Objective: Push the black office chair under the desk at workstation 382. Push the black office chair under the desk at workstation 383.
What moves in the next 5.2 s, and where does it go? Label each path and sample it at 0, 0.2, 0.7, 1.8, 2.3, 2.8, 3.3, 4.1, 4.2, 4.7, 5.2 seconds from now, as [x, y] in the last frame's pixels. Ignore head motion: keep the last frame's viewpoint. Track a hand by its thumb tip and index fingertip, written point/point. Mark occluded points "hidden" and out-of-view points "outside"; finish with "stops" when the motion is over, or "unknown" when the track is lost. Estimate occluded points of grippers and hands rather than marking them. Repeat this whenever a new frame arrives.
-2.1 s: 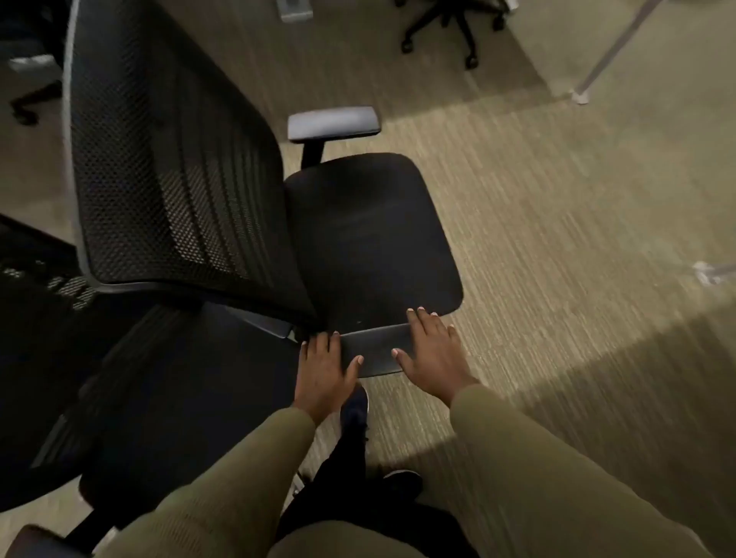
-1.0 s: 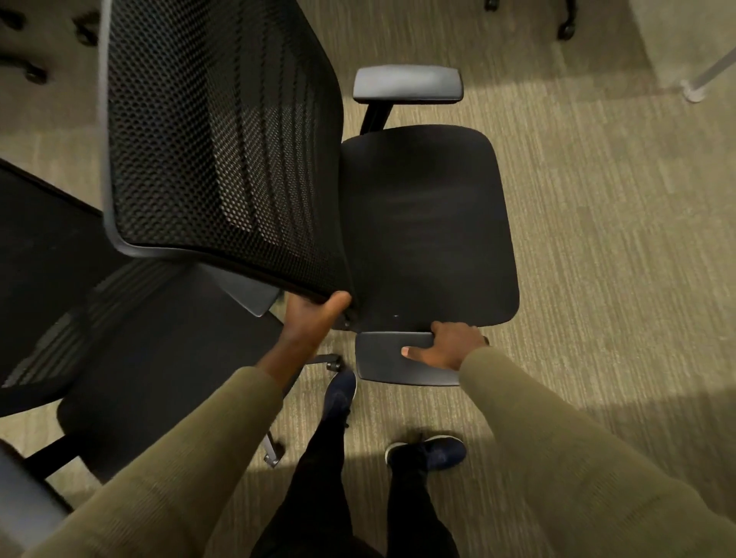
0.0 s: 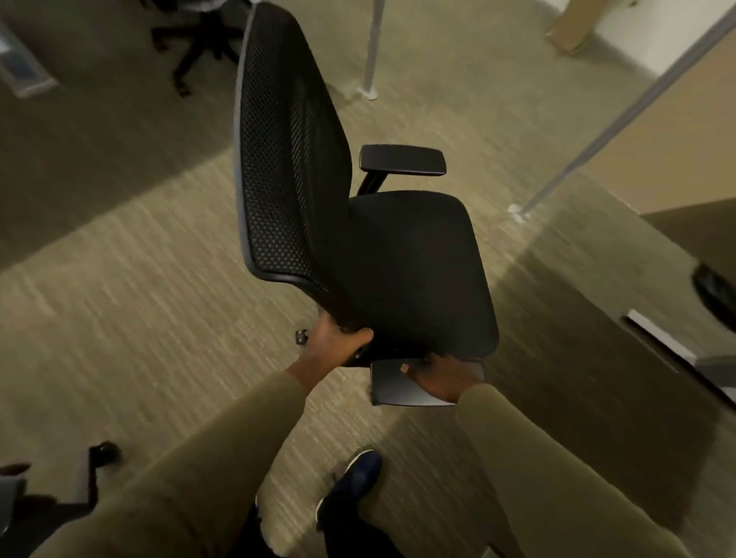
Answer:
black mesh-back office chair: [357, 247] [396, 239] [482, 236] [575, 245] [622, 267] [665, 291] [688, 311] [702, 314] stops
left hand: [373, 333]/[363, 314] [407, 304]/[399, 285] [457, 54]/[447, 48] [700, 67]/[680, 63] outside outside outside outside outside [643, 348]/[729, 353] [508, 499]/[603, 539]
right hand: [408, 363]/[423, 357] [446, 339]/[457, 344] [533, 117]/[508, 151] [669, 148]/[707, 149] outside outside outside outside outside [622, 344]/[696, 408] [499, 474]/outside

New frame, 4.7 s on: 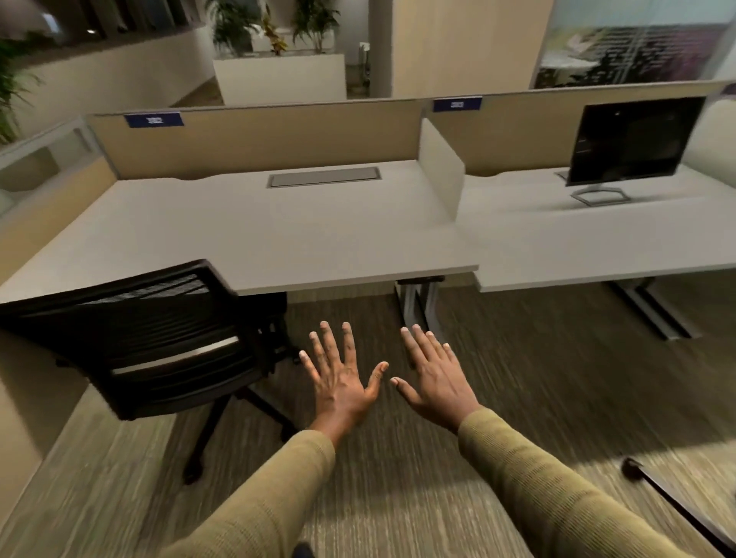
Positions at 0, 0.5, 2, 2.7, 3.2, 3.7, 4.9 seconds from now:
black mesh-back office chair: [684, 506] [684, 506] [684, 506] [684, 506] [684, 506] outside outside
left hand: [381, 364]/[342, 327] [527, 370]/[485, 328] outside outside outside outside outside
right hand: [392, 375]/[408, 326] [528, 381]/[546, 336] outside outside outside outside outside

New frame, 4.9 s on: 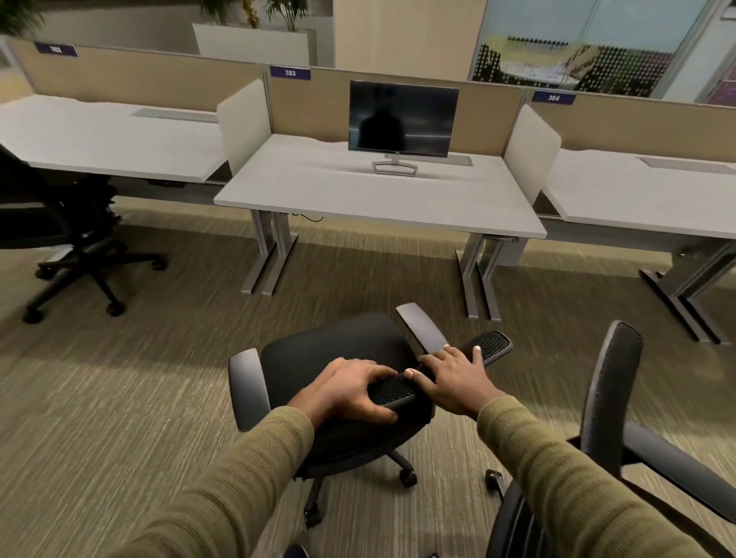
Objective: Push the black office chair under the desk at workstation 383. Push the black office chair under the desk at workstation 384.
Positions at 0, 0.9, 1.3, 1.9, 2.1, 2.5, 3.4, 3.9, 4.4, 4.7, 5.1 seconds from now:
black mesh-back office chair: [374, 397] [316, 321] [318, 294] [325, 270] [326, 265] [320, 259] [317, 251] [314, 239] stops
black mesh-back office chair: [604, 483] [604, 483] [604, 483] [604, 483] [604, 483] [604, 483] [604, 483] [604, 483] [604, 483] [604, 483] [631, 530]
left hand: [392, 410]/[392, 368] [298, 277]/[280, 259] [305, 242]/[285, 229] [314, 204]/[302, 197] [313, 194]/[302, 189] [298, 186]/[292, 181] [303, 187]/[300, 173] [364, 222]/[369, 199] [445, 283]/[452, 253] [519, 290]/[526, 275] [631, 352]/[643, 334]
right hand: [404, 365]/[416, 354] [309, 262]/[334, 258] [315, 232]/[337, 228] [329, 210]/[344, 191] [326, 206]/[342, 184] [312, 204]/[328, 178] [320, 211]/[336, 185] [353, 236]/[376, 206] [431, 284]/[463, 243] [491, 300]/[532, 259] [568, 376]/[630, 328]

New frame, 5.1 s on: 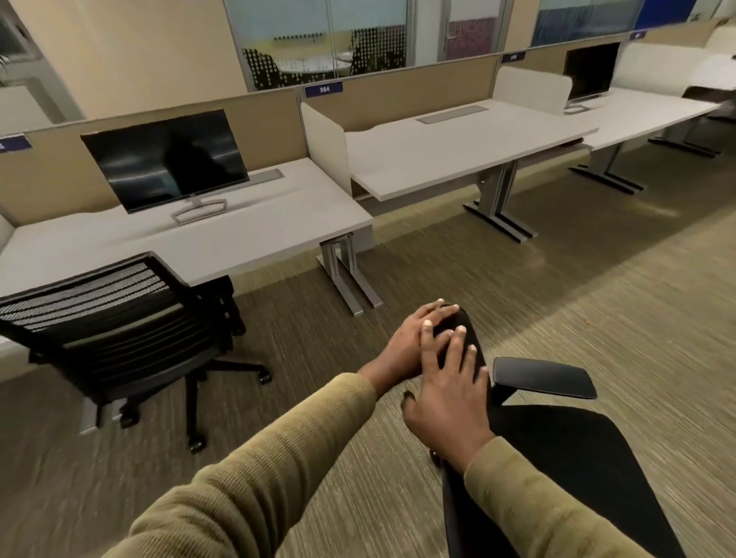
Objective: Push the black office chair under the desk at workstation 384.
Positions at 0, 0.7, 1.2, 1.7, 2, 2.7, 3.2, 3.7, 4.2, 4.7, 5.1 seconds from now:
black mesh-back office chair: [529, 460] [520, 516] outside outside outside [649, 465] [576, 346] [559, 273] [542, 217] [505, 190] [494, 173]
left hand: [448, 331]/[452, 306] [445, 511]/[420, 457] outside outside outside outside [621, 320]/[600, 337] [557, 230]/[537, 247] [535, 182]/[523, 196] [513, 157]/[499, 169] [484, 147]/[471, 158]
right hand: [406, 392]/[432, 320] outside/[455, 545] outside outside outside outside [647, 341]/[630, 319] [577, 246]/[571, 238] [550, 188]/[547, 188] [518, 151]/[519, 158] [493, 139]/[492, 149]

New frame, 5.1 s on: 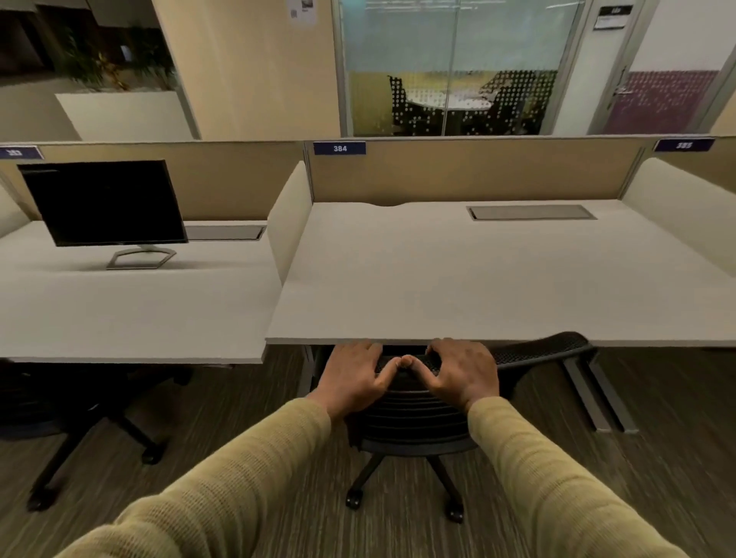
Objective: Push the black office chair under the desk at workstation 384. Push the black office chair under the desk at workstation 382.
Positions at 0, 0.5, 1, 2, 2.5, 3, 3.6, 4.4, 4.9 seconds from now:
black mesh-back office chair: [425, 403] [452, 374] [444, 388] [444, 388] hidden hidden hidden hidden hidden
left hand: [396, 357]/[374, 363] [377, 339]/[359, 316] [283, 418]/[250, 385] outside outside outside outside outside outside
right hand: [406, 357]/[432, 357] [392, 330]/[416, 332] [332, 376]/[346, 333] outside outside outside outside outside outside

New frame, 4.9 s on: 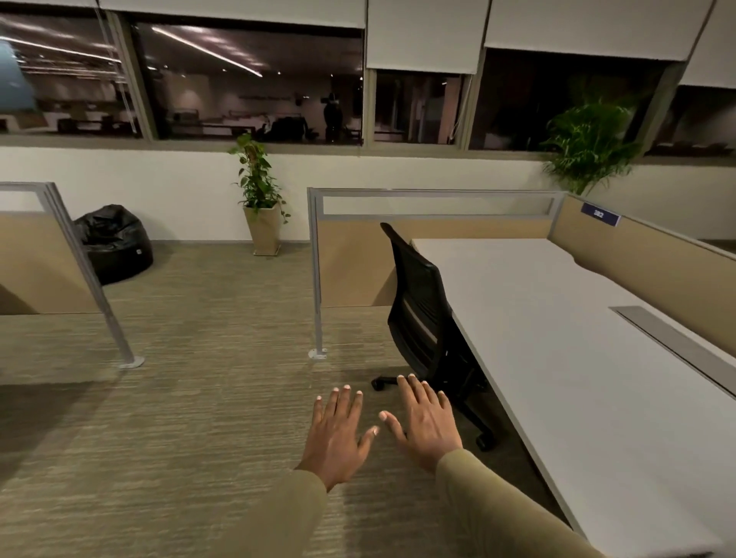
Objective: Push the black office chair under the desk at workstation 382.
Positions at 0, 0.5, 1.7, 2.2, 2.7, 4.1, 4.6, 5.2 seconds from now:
black mesh-back office chair: [428, 322] [428, 322] [431, 340] [422, 341] [411, 354] [430, 387] [462, 389] [468, 388]
left hand: [374, 422]/[358, 386] [353, 319]/[345, 298] [404, 235]/[406, 234] [390, 241]/[390, 249] [359, 258]/[365, 262] [374, 273]/[388, 273] [414, 270]/[424, 275] [426, 275]/[434, 277]
right hand: [384, 408]/[403, 373] [363, 303]/[383, 286] [404, 237]/[421, 248] [391, 246]/[405, 268] [365, 261]/[377, 285] [375, 282]/[404, 295] [421, 286]/[449, 298] [430, 292]/[465, 300]

